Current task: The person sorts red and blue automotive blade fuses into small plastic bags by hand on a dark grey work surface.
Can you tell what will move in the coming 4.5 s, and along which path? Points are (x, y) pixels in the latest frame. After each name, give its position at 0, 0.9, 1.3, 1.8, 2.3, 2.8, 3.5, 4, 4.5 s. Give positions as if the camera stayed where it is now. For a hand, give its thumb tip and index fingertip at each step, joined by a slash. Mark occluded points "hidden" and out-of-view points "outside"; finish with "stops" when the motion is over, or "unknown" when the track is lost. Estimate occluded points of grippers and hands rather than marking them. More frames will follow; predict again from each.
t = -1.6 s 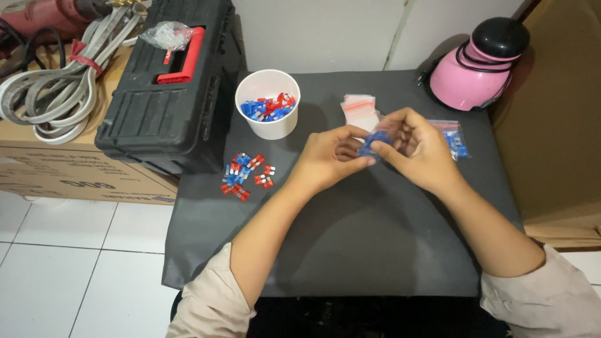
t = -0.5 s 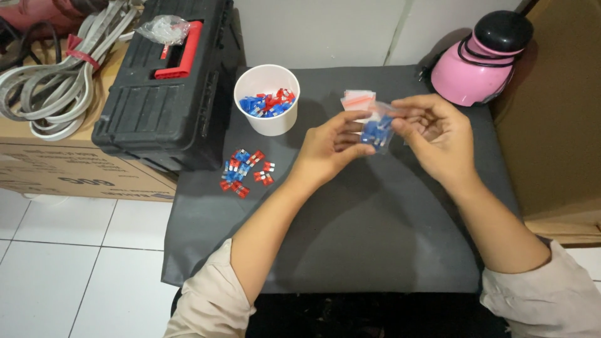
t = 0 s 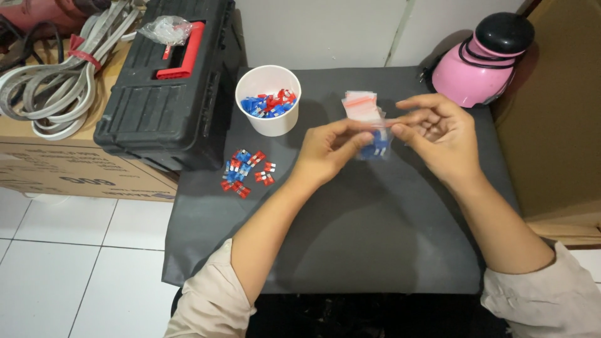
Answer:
small zip bag of blue fuses: (374, 141) (367, 146) (365, 145) (366, 145) (370, 144) (370, 148) (371, 156) (370, 156) (367, 151)
left hand: (370, 137)/(373, 129) (365, 135)/(365, 127) (363, 128)/(363, 124) (364, 129)/(361, 127) (364, 134)/(364, 132) (369, 138)/(365, 135) (371, 146)/(371, 141) (369, 151)/(367, 148) (364, 143)/(360, 141)
right hand: (392, 127)/(401, 103) (381, 127)/(384, 116) (381, 132)/(385, 125) (384, 127)/(390, 126) (385, 132)/(390, 132) (386, 136)/(389, 140) (380, 145)/(385, 146) (375, 149)/(381, 149) (380, 143)/(384, 142)

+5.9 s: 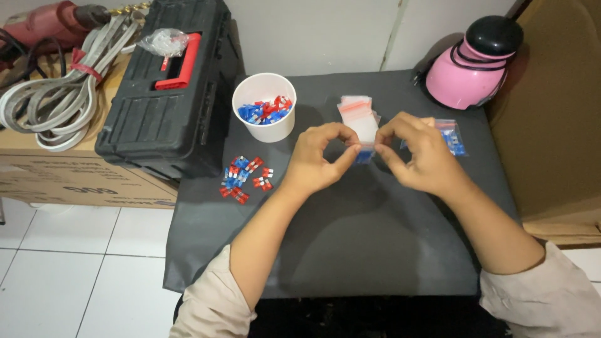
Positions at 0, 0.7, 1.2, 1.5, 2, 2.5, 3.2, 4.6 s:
small zip bag of blue fuses: (364, 154) (358, 153) (364, 158) (359, 160) (355, 146) (361, 134) (412, 112) (420, 130)
stack of zip bags of blue fuses: (450, 139) (450, 139) (450, 139) (450, 139) (450, 139) (450, 139) (448, 132) (444, 124)
left hand: (359, 146)/(358, 146) (362, 141)/(356, 138) (366, 150)/(364, 144) (366, 143)/(361, 142) (356, 128)/(348, 121) (362, 153)/(351, 133) (409, 125)/(403, 109) (435, 148)/(415, 120)
right hand: (377, 148)/(377, 145) (378, 140)/(380, 139) (371, 146)/(372, 147) (372, 139)/(377, 141) (357, 154)/(362, 137) (424, 104)/(424, 103) (448, 113)/(449, 101) (439, 132)/(456, 124)

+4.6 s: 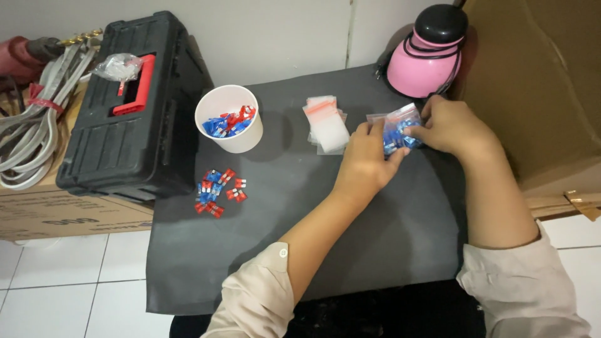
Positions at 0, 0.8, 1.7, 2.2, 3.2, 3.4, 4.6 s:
stack of zip bags of blue fuses: (406, 131) (408, 132) (411, 131) (415, 134) (422, 140) stops
left hand: (406, 150)/(384, 124) (395, 148)/(394, 129) (397, 150)/(397, 130) (401, 138)/(396, 92) (218, 205)/(208, 190) (229, 180)/(214, 161) (200, 131)/(205, 104)
right hand: (409, 133)/(425, 122) (418, 151)/(414, 124) (416, 149)/(418, 124) (376, 108)/(375, 83) (285, 130)/(290, 126) (279, 93)/(284, 99) (258, 122)/(257, 85)

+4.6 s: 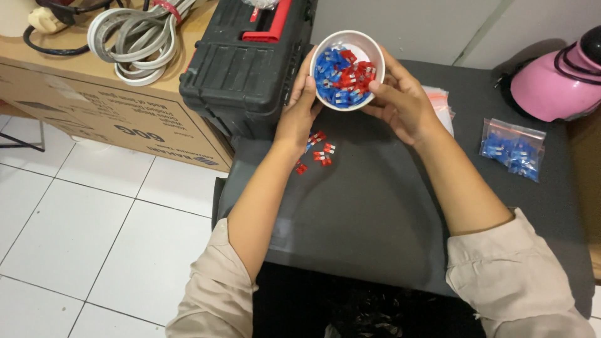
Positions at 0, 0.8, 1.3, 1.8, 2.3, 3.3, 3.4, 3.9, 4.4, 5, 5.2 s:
white paper cup of fuses: (347, 71) (340, 90) (339, 92) (338, 91) (336, 88) (344, 81) (346, 76) (349, 93) (344, 82) stops
left hand: (312, 76)/(318, 51) (302, 76)/(318, 55) (303, 76)/(320, 52) (301, 76)/(318, 52) (297, 75)/(314, 52) (302, 76)/(317, 52) (306, 78)/(314, 49) (353, 123)/(311, 66) (339, 102)/(306, 60) (333, 106)/(305, 64) (318, 120)/(324, 89)
right hand: (369, 86)/(372, 48) (361, 103)/(363, 68) (361, 104)/(362, 69) (361, 104)/(362, 69) (358, 104)/(360, 69) (371, 82)/(367, 56) (377, 70)/(365, 63) (384, 70)/(372, 111) (370, 81)/(361, 64) (368, 82)/(382, 53) (358, 100)/(374, 66)

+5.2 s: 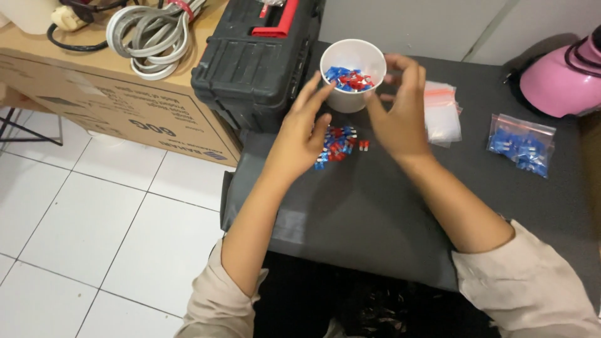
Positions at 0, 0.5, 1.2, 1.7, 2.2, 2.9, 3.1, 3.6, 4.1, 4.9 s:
blue blade fuse: hidden hidden hidden (358, 169) (370, 166) (386, 162) (408, 167) (404, 163) (431, 167) (475, 173)
blue blade fuse: hidden hidden hidden (373, 169) (384, 166) (399, 163) (425, 171) (418, 162) (445, 170) (482, 181)
left hand: (329, 113)/(335, 83) (325, 142)/(329, 129) (344, 147)/(344, 143) (360, 178)/(355, 175) (369, 187)/(368, 177) (403, 204)/(395, 169) (425, 201)/(410, 163) (432, 199)/(412, 166) (433, 211)/(428, 176) (346, 193)/(343, 172)
right hand: (369, 94)/(385, 60) (349, 155)/(340, 144) (361, 143)/(357, 139) (381, 169)/(379, 166) (380, 179)/(374, 165) (395, 215)/(399, 170) (420, 210)/(442, 170) (421, 205)/(432, 163) (426, 200)/(434, 171) (376, 188)/(381, 156)

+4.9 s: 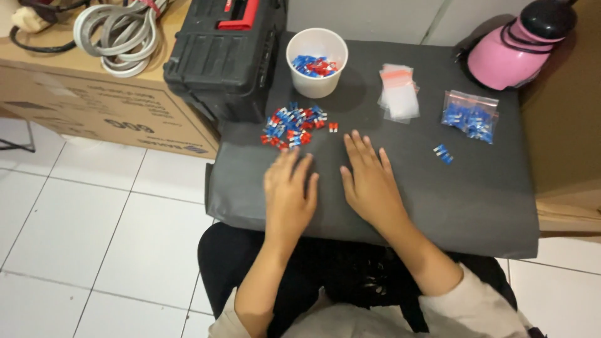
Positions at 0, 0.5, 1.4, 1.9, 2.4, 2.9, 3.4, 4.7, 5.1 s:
blue blade fuse: hidden hidden (316, 154) (414, 143) (436, 152) (424, 148) stops
blue blade fuse: hidden hidden (328, 159) (423, 149) (431, 153) (438, 156) stops
blue blade fuse: hidden hidden hidden hidden hidden hidden hidden (324, 148) (337, 156)
left hand: (314, 176)/(310, 156) (305, 175)/(287, 152) (325, 184)/(318, 157) (417, 179)/(414, 148) (425, 185)/(428, 152) (304, 156)/(299, 130) (271, 141)/(271, 136) (317, 150)/(314, 143) (296, 155)/(295, 145)
right hand: (344, 169)/(346, 137) (308, 164)/(287, 140) (329, 185)/(324, 160) (416, 184)/(421, 153) (426, 189)/(436, 156) (329, 153)/(319, 130) (282, 140)/(276, 131) (338, 137)/(331, 128) (332, 180)/(328, 154)

